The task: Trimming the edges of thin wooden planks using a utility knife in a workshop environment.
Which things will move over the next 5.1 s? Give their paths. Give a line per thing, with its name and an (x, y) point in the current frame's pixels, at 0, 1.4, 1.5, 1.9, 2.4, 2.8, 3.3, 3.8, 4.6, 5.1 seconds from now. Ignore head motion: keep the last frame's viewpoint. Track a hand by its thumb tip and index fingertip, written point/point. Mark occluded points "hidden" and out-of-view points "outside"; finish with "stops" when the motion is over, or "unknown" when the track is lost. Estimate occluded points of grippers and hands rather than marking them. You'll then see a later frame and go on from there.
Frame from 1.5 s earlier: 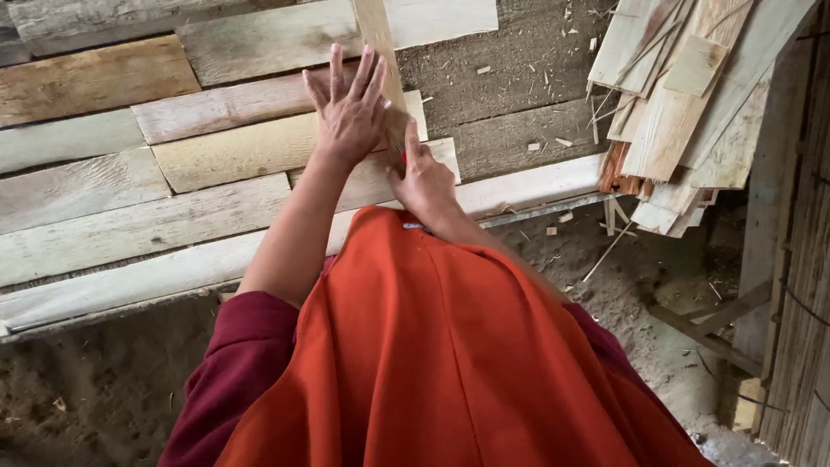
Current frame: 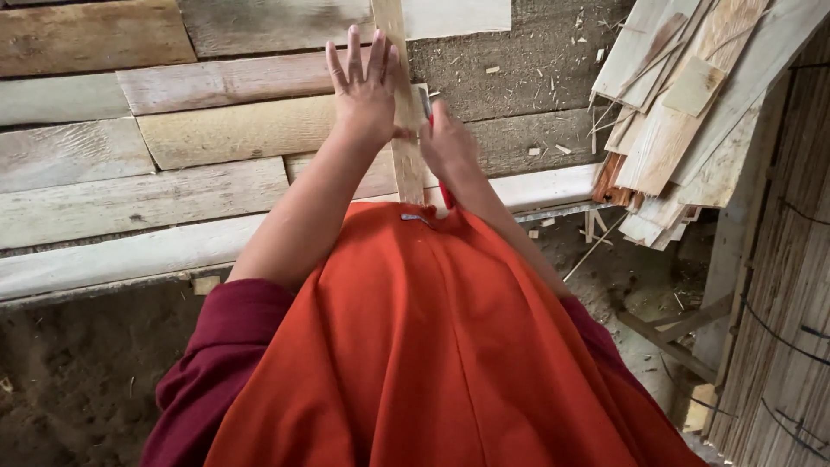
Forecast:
red utility knife: (434, 145) (430, 140) (430, 140) (436, 159) (433, 185) (436, 187) (429, 177) (431, 175) (433, 172) (435, 183)
left hand: (408, 132)/(395, 47) (400, 129)/(395, 52) (395, 131)/(395, 52) (411, 135)/(395, 53) (407, 134)/(393, 52) (403, 126)/(394, 53) (419, 149)/(392, 52) (421, 140)/(394, 49) (412, 134)/(393, 49) (410, 127)/(393, 52)
right hand: (428, 120)/(431, 120) (398, 138)/(427, 143) (399, 139)/(427, 142) (428, 124)/(435, 114) (403, 108)/(422, 118) (416, 121)/(421, 126) (417, 154)/(425, 137) (425, 173)/(427, 163) (425, 143)/(433, 147) (401, 109)/(422, 112)

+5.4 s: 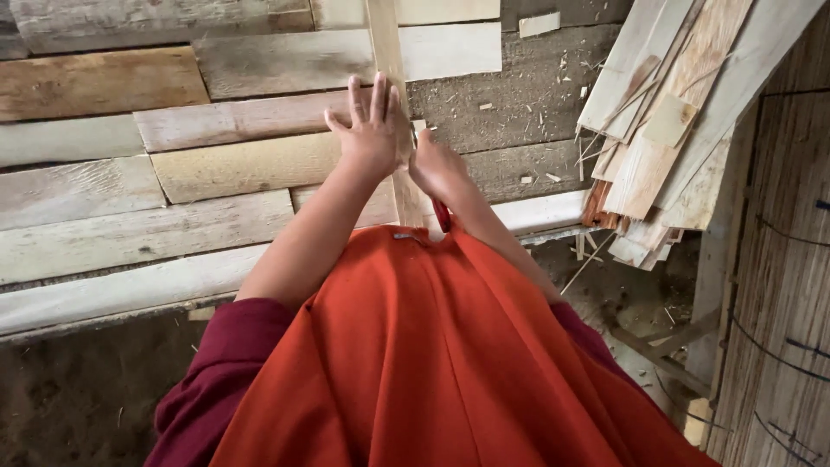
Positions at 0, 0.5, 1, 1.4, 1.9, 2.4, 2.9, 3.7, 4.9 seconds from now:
red utility knife: (438, 208) (425, 200) (426, 201) (426, 198) (431, 203) (437, 202) (438, 207) (425, 200) (515, 161)
left hand: (403, 161)/(395, 89) (421, 172)/(394, 87) (413, 158)/(394, 87) (412, 164)/(394, 86) (407, 161)/(395, 88) (416, 158)/(394, 86) (404, 162)/(396, 89) (418, 166)/(395, 86) (409, 159)/(398, 87)
right hand: (401, 149)/(420, 151) (426, 189)/(430, 175) (428, 197)/(428, 189) (426, 196)/(427, 193) (425, 192)/(434, 194) (405, 139)/(423, 135) (405, 150)/(421, 151) (430, 195)/(428, 189) (436, 128)/(425, 108)

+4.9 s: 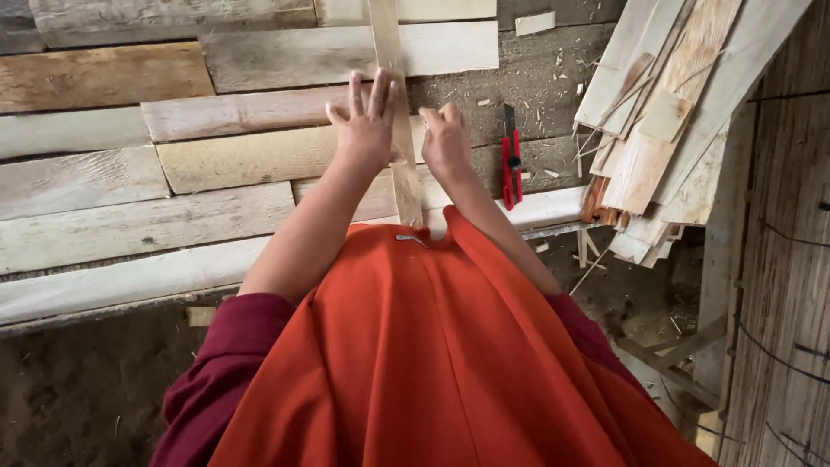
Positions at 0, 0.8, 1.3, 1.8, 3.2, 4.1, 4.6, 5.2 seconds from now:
red utility knife: (511, 160) (511, 160) (500, 152) (488, 145) (418, 182) (531, 159) (529, 122) (507, 79)
long narrow wooden guide strip: (398, 110) (396, 107) (396, 111) (398, 113) (400, 122) (543, 92) (541, 87) (545, 74)
small cream wood offcut: (419, 137) (446, 120) (465, 107) (465, 107) (465, 107) (471, 99) (493, 135) (493, 135)
left hand: (406, 155)/(395, 85) (399, 153)/(394, 82) (404, 157)/(394, 85) (411, 159)/(394, 85) (382, 165)/(402, 82) (468, 126)/(454, 105) (470, 132)/(466, 114) (456, 80)/(432, 19)
right hand: (433, 127)/(422, 107) (398, 142)/(401, 140) (488, 109)/(498, 97) (484, 150)/(488, 114) (401, 200)/(426, 185) (509, 166)/(531, 158) (513, 100)/(528, 91) (493, 81)/(506, 70)

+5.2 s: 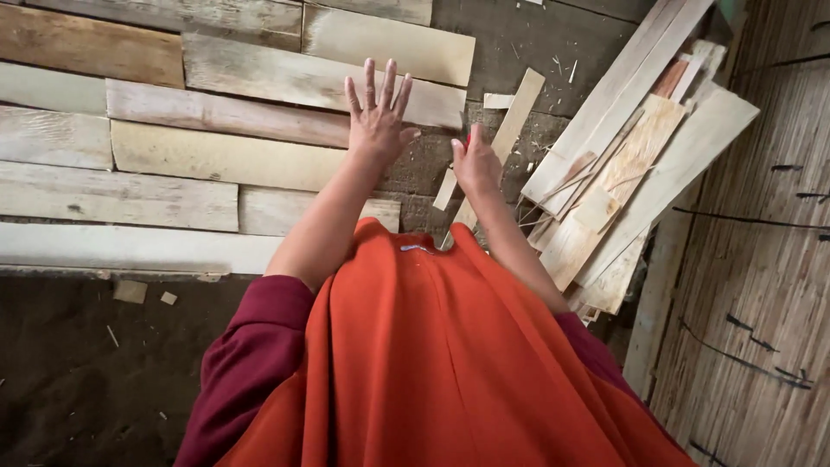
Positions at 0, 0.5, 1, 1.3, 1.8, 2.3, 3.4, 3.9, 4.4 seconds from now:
red utility knife: (469, 143) (466, 136) (467, 134) (467, 135) (489, 143) (532, 168) (502, 177) (531, 216) (506, 220)
long narrow wooden guide strip: (499, 149) (499, 149) (499, 149) (499, 149) (506, 148) (528, 171) stops
small cream wood offcut: (445, 189) (445, 189) (445, 189) (445, 189) (445, 189) (449, 177) (465, 167) hidden hidden
small whitish wood offcut: (498, 100) (498, 100) (498, 100) (498, 100) (498, 100) (498, 100) (489, 155) (515, 199) (488, 209)
left hand: (421, 133)/(410, 75) (412, 125)/(407, 76) (416, 126)/(407, 78) (415, 126)/(407, 78) (426, 135)/(425, 87) (444, 185)/(439, 172) (466, 170)/(461, 164) (466, 230)/(470, 210) (448, 230)/(455, 217)
right hand: (457, 141)/(471, 134) (460, 134)/(468, 113) (461, 133)/(471, 114) (460, 133)/(470, 116) (478, 145)/(488, 140) (514, 176)/(538, 162) (481, 170)/(487, 167) (516, 208)/(525, 202) (496, 216)/(504, 212)

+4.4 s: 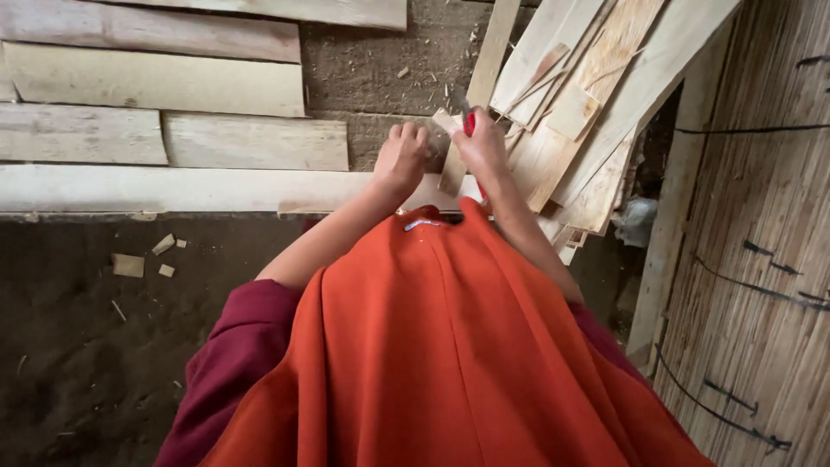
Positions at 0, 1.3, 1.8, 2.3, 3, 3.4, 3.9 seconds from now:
red utility knife: (472, 136) (420, 136) (461, 127) (535, 121) (580, 116) (592, 131) (594, 144)
small whitish wood offcut: (447, 123) (432, 113) (454, 107) (526, 108) (569, 89) (580, 94) (587, 103)
left hand: (414, 159)/(418, 141) (358, 178)/(365, 172) (419, 166)/(422, 164) (471, 143)/(474, 109) (519, 102)/(514, 101) (503, 102)/(501, 98) (510, 103)/(507, 98)
right hand: (460, 132)/(469, 128) (412, 146)/(422, 130) (453, 134)/(461, 133) (529, 120)/(532, 124) (558, 112)/(573, 112) (588, 100)/(592, 105) (588, 110)/(591, 112)

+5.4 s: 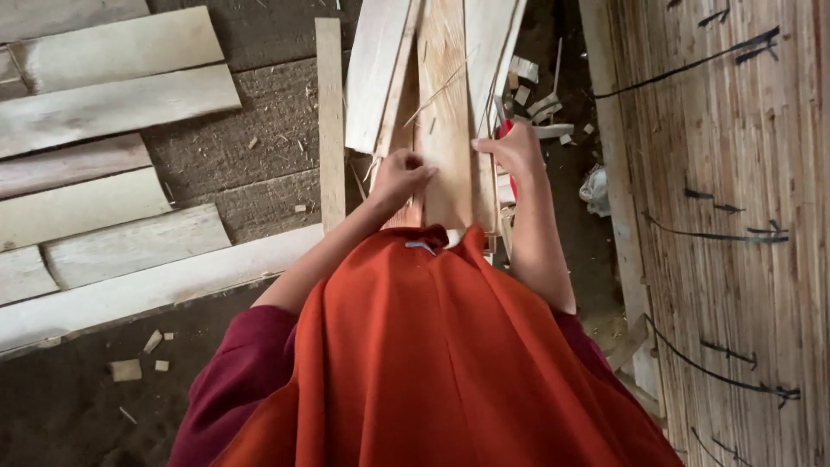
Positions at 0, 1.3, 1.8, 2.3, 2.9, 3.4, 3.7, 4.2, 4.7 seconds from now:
red utility knife: (506, 140) (485, 114) (480, 115) (493, 120) (443, 138) (393, 124) (384, 168) (378, 160) (333, 194)
long narrow wooden guide strip: (331, 127) (394, 112) (395, 105) (378, 134) stops
short brown-stained plank: hidden (443, 70) (443, 68) (430, 56) (346, 88) (304, 154) (287, 188) (304, 196) (303, 199)
left hand: (436, 173)/(425, 166) (399, 114)/(395, 118) (403, 111)/(406, 115) (415, 124)/(404, 80) (353, 123)/(342, 108) (270, 179)/(275, 153) (286, 227)/(259, 162) (309, 222)/(306, 171) (306, 225)/(298, 181)
right hand: (479, 147)/(499, 146) (464, 113)/(475, 120) (461, 128)/(471, 120) (467, 107)/(467, 101) (418, 123)/(414, 115) (360, 116)/(366, 105) (356, 162)/(362, 151) (364, 173)/(363, 160) (341, 218)/(319, 175)

